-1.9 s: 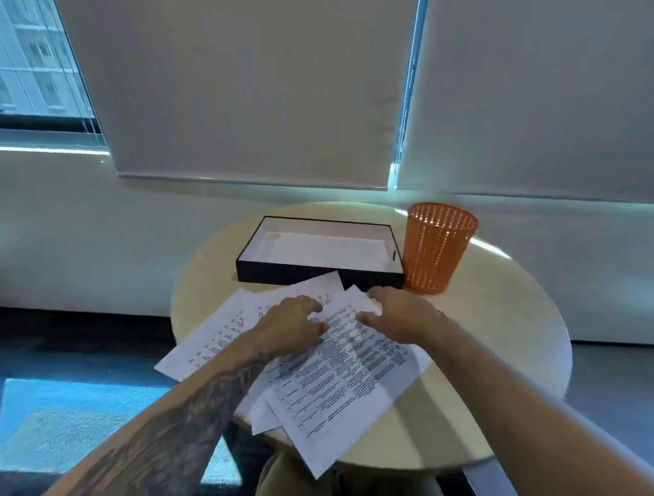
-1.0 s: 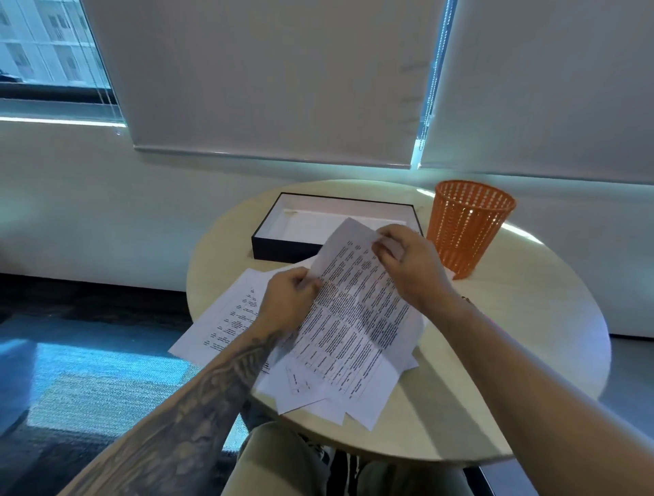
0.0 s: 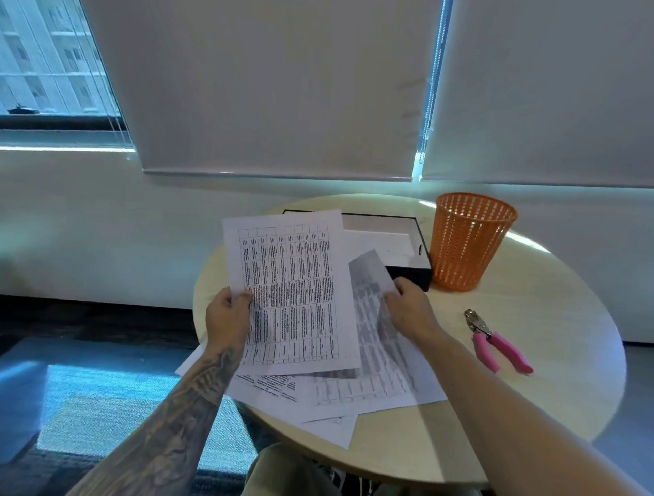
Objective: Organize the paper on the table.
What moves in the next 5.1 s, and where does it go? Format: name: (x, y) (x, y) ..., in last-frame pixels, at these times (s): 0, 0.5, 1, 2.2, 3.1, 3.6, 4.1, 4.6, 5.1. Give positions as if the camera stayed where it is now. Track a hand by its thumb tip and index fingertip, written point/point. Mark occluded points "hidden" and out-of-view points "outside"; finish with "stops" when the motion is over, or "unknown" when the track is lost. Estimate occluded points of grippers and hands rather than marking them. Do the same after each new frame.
printed paper sheet: (291, 292) (275, 279) (308, 254) hidden hidden hidden hidden hidden hidden
printed paper sheet: (372, 353) (410, 341) (386, 293) (377, 259) (378, 249) (359, 257) (343, 263) (308, 271) (295, 253)
left hand: (247, 291)/(255, 293) (234, 292)/(238, 287) (293, 272)/(302, 271) (327, 262)/(326, 246) (281, 230)/(283, 228) (284, 257)/(288, 239) (282, 277)/(282, 265) (244, 261)/(254, 254) (239, 239)/(191, 217)
right hand: (391, 297)/(387, 301) (453, 294)/(444, 289) (437, 271)/(434, 262) (429, 256)/(434, 238) (438, 267)/(433, 253) (422, 258)/(419, 243) (404, 278)/(404, 260) (381, 261)/(407, 224) (355, 231)/(349, 241)

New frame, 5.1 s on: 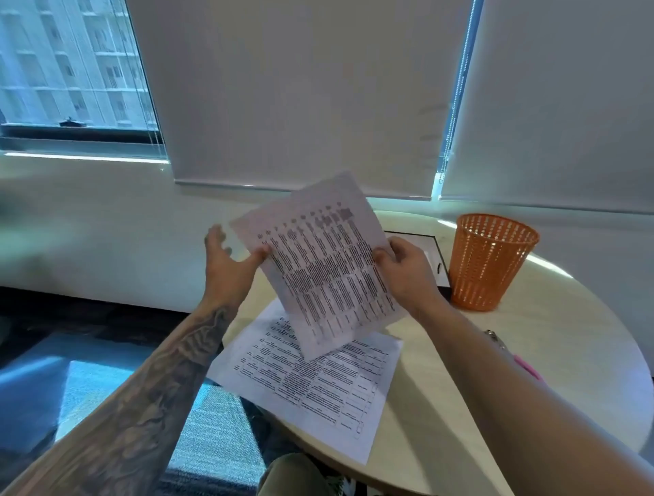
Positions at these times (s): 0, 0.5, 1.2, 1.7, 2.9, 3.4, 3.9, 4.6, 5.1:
printed paper sheet: (321, 264) (272, 244) (225, 238) (281, 265) hidden hidden hidden hidden hidden
printed paper sheet: (310, 373) (310, 373) (367, 364) (364, 290) (373, 235) (380, 279) (382, 287) (383, 286) (391, 282)
left hand: (269, 248)/(225, 226) (239, 267)/(243, 256) (202, 266)/(204, 257) (285, 284)/(289, 276) (337, 268)/(341, 264) (298, 264)/(309, 251) (311, 299)/(315, 286) (310, 289)/(321, 279) (314, 276)/(296, 283)
right hand: (379, 246)/(372, 255) (352, 307)/(355, 288) (389, 339)/(384, 327) (407, 282)/(407, 281) (418, 302)/(420, 293) (452, 284)/(444, 269) (437, 305)/(435, 289) (436, 312)/(430, 299) (422, 304)/(426, 286)

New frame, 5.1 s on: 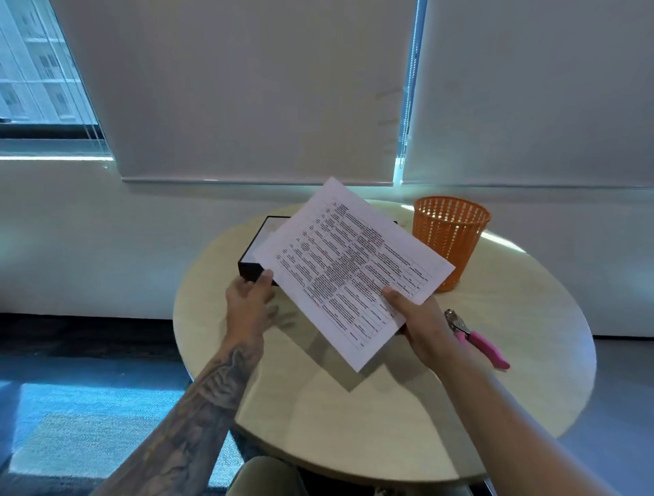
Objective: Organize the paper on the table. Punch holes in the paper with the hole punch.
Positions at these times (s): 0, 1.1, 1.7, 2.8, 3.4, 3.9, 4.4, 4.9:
printed paper sheet: (347, 271) (311, 268) (295, 264) (295, 264) (294, 264) (288, 257) (288, 258) (276, 258)
pink-handled hole punch: (470, 336) (458, 332) (413, 331) (388, 352) (379, 353) (376, 348) (372, 346) (390, 344)
left hand: (270, 271)/(255, 280) (315, 294)/(310, 286) (303, 289)/(295, 283) (303, 289)/(302, 300) (301, 289)/(302, 303) (301, 289)/(292, 287) (303, 291)/(298, 286) (292, 287)/(277, 293)
right hand: (382, 290)/(385, 272) (444, 333)/(465, 335) (414, 317)/(396, 334) (389, 355)/(393, 371) (373, 353)/(386, 371) (370, 347)/(396, 372) (366, 348)/(388, 363) (378, 341)/(400, 363)

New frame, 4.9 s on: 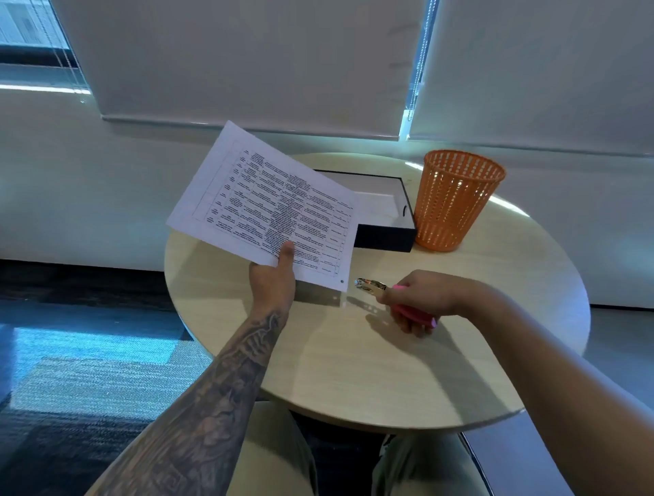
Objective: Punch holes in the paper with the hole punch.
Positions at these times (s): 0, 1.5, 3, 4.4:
printed paper sheet: (274, 208) (297, 222) (281, 225) (289, 230)
pink-handled hole punch: (393, 300) (408, 290) (386, 293) (401, 296)
left hand: (291, 239)/(275, 245) (305, 255)/(299, 247) (288, 258)/(276, 259) (294, 259)/(289, 260)
right hand: (378, 297)/(398, 319) (395, 289)/(406, 311) (369, 288)/(388, 310) (384, 285)/(400, 305)

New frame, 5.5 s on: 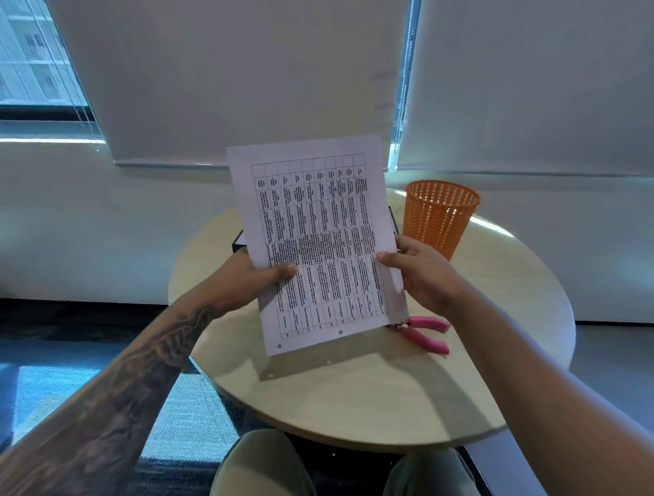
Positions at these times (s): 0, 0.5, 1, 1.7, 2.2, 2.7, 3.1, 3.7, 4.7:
printed paper sheet: (317, 243) (328, 200) (304, 205) (273, 209) (257, 205) (265, 200) (267, 203) (265, 214) (274, 227)
pink-handled hole punch: (417, 329) (417, 329) (417, 329) (391, 309) (374, 306) (364, 302) (360, 306) (359, 308) (360, 315)
left hand: (296, 266)/(297, 256) (316, 303)/(318, 311) (334, 283)/(330, 324) (314, 277)/(320, 308) (311, 262)/(319, 285) (318, 259)/(326, 283) (320, 262)/(328, 287) (319, 268)/(328, 290) (318, 282)/(309, 270)
right hand: (381, 257)/(370, 248) (375, 236)/(372, 219) (357, 233)/(351, 222) (382, 318)/(382, 310) (378, 291)/(356, 319) (367, 291)/(355, 315) (356, 293)/(353, 318) (355, 291)/(353, 322) (353, 301)/(358, 333)

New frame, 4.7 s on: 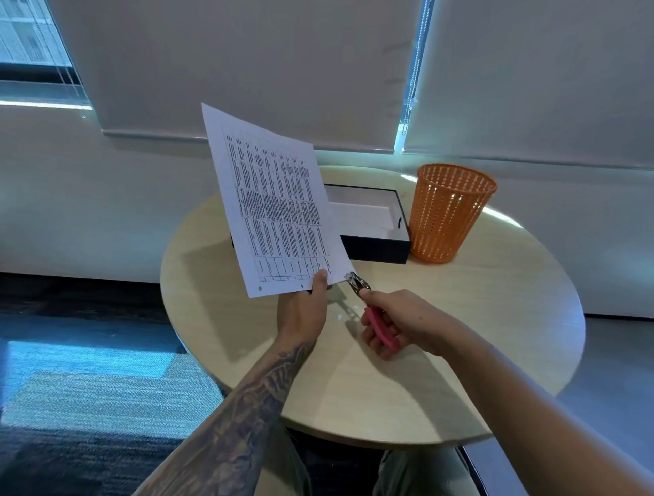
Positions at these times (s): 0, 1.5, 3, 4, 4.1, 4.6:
printed paper sheet: (276, 208) (261, 232) (264, 240) (267, 230) (267, 230) (273, 228)
pink-handled hole punch: (372, 310) (359, 307) (359, 303) (357, 305) (357, 306) (366, 318)
left hand: (322, 269)/(312, 256) (312, 266)/(320, 285) (312, 266)/(323, 280) (316, 267)/(321, 285) (316, 267)/(322, 284) (324, 274)/(323, 280)
right hand: (359, 291)/(363, 324) (347, 287)/(351, 320) (346, 284)/(350, 311) (346, 281)/(348, 317) (347, 280)/(349, 316) (355, 291)/(359, 328)

